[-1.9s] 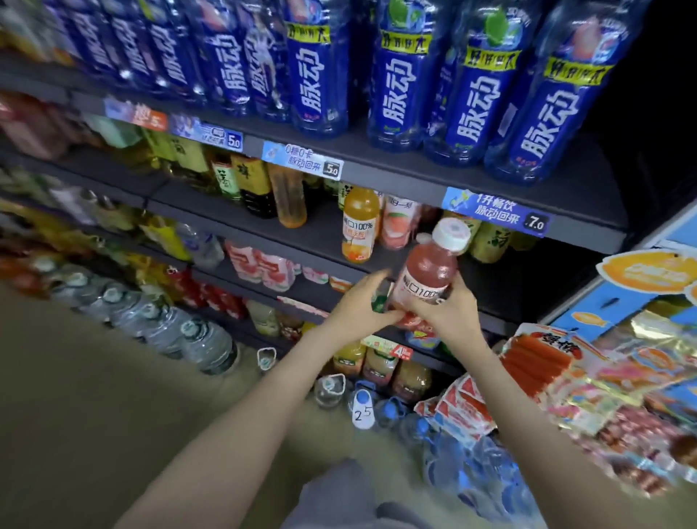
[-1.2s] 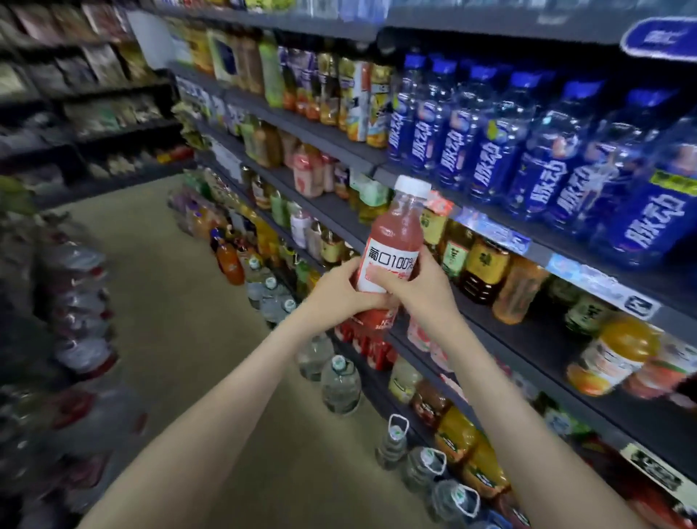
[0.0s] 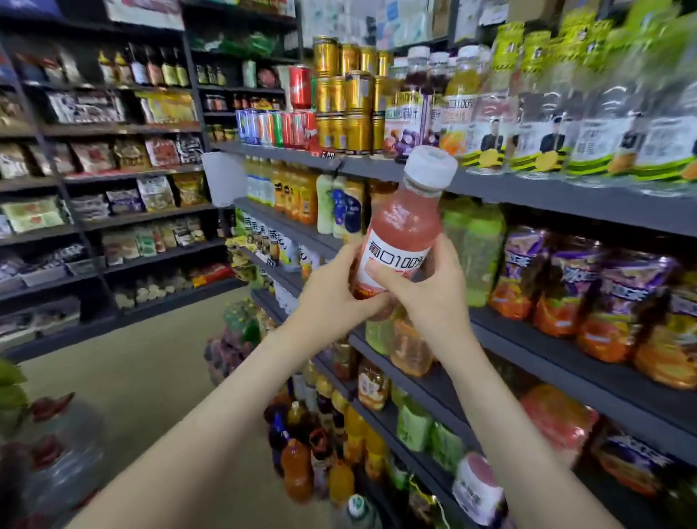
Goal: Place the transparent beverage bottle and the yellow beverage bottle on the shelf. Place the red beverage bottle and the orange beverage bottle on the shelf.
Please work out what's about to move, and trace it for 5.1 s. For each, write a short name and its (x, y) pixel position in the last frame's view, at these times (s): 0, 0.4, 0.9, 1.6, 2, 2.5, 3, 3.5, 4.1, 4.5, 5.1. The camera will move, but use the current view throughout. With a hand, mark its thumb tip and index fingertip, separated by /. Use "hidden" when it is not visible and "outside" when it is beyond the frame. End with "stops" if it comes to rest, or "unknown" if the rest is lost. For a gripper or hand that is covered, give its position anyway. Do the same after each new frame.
red pomegranate juice bottle: (401, 231) (368, 142) (392, 99) (459, 104) stops
left hand: (396, 291)/(382, 232) (365, 191)/(361, 152) (389, 143)/(385, 107) (460, 141)/(462, 129) (446, 151)/(441, 117) (623, 434)/(658, 419) outside unknown
right hand: (369, 266)/(405, 221) (347, 175)/(383, 146) (373, 127)/(405, 101) (470, 152)/(505, 105) (468, 151)/(506, 110) (636, 458)/(647, 440) unknown

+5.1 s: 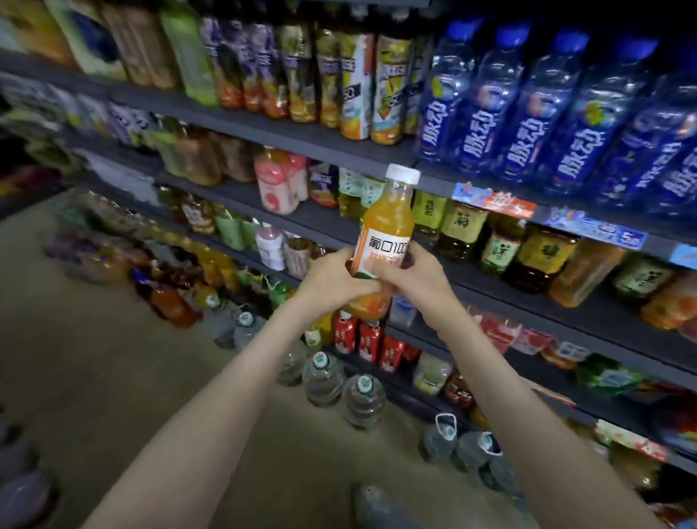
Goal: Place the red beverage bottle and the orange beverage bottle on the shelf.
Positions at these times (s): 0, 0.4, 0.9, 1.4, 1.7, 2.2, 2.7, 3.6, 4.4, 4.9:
yellow-orange juice bottle: (382, 242) (229, 126) outside outside outside outside outside hidden hidden hidden
left hand: (387, 283)/(378, 257) (231, 160)/(221, 133) (73, 54)/(47, 17) outside outside outside outside (187, 162)/(200, 160) (421, 293)/(425, 289) (507, 293)/(505, 285)
right hand: (366, 263)/(380, 246) (211, 144)/(232, 136) (33, 21)/(50, 6) outside outside outside outside (189, 159)/(200, 154) (455, 340)/(478, 344) (560, 292)/(586, 297)

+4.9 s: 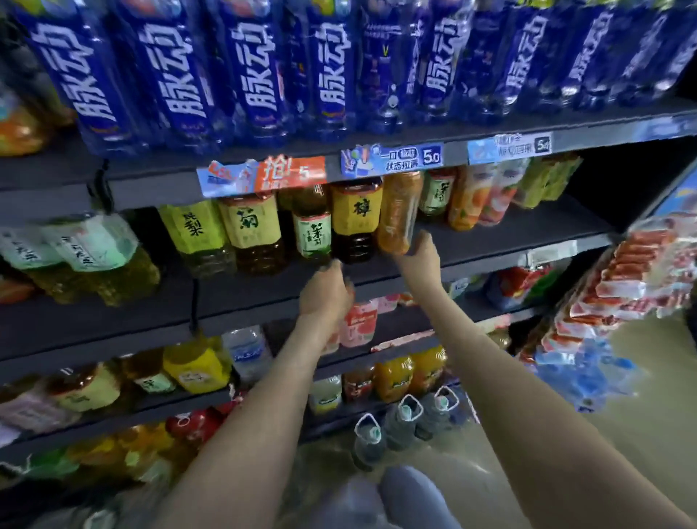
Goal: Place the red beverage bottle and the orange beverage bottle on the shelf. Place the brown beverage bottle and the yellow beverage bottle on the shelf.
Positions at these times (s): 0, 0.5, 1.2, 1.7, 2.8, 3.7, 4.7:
slim orange-brown tea bottle: (400, 210) (420, 217) (109, 359) hidden hidden outside hidden
left hand: (345, 276)/(339, 268) (379, 270)/(361, 248) (168, 436)/(116, 396) unknown
right hand: (391, 244)/(413, 235) (402, 235)/(421, 226) (77, 441)/(130, 370) unknown

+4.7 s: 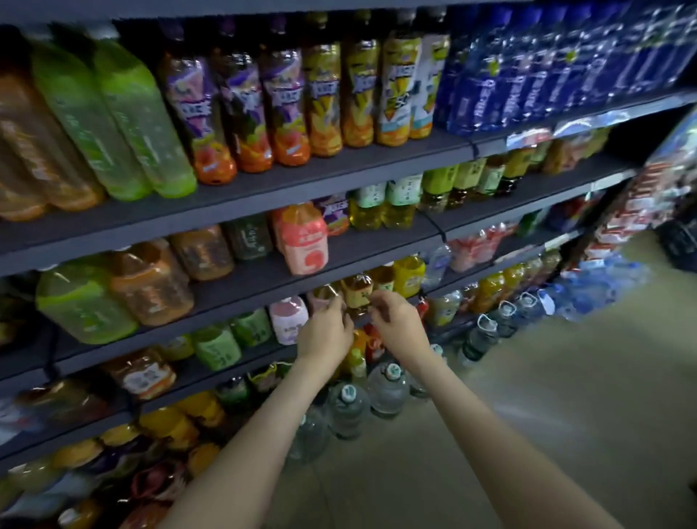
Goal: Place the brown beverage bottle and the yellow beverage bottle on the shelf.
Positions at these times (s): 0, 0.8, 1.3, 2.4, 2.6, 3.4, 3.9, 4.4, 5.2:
jasmine tea bottle with pale green label: (490, 177) (490, 177) (490, 177) (538, 184) (573, 184) (635, 210) (639, 209) (617, 162) (532, 151)
left hand: (345, 311)/(341, 307) (481, 248)/(473, 248) (505, 214)/(489, 200) (540, 203)/(535, 180) (570, 213)/(545, 191) (639, 223)/(606, 217) (628, 217)/(606, 213) (601, 178)/(590, 158) (528, 171)/(516, 162)
right hand: (373, 308)/(369, 299) (516, 255)/(517, 249) (530, 208)/(533, 199) (541, 203)/(534, 187) (562, 209)/(563, 197) (624, 219)/(609, 227) (625, 223)/(615, 223) (600, 185)/(596, 173) (537, 172)/(535, 167)

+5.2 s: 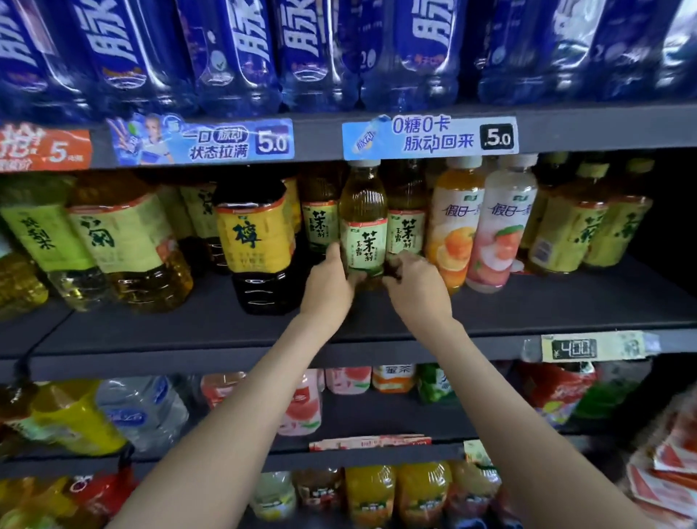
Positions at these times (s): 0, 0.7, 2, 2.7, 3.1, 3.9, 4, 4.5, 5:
left hand: (361, 270)/(342, 245) (350, 373)/(358, 348) outside outside outside outside outside outside outside
right hand: (390, 276)/(394, 265) (375, 374)/(368, 353) outside outside outside outside outside outside outside

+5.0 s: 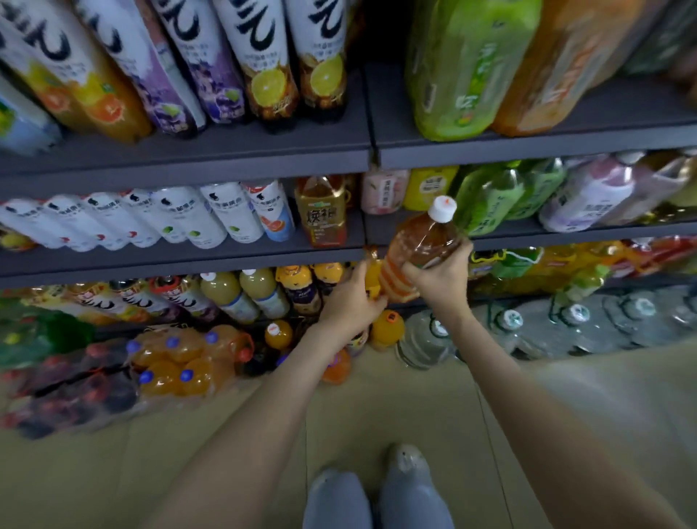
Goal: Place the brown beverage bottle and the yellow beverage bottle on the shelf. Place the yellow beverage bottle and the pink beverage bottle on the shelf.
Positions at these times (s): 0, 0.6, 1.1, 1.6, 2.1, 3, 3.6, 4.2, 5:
large amber tea bottle with orange-striped label: (417, 251) outside outside outside outside outside outside outside hidden
left hand: (391, 293)/(372, 257) outside outside outside outside outside outside outside outside
right hand: (397, 261)/(445, 236) outside outside outside outside outside outside outside outside

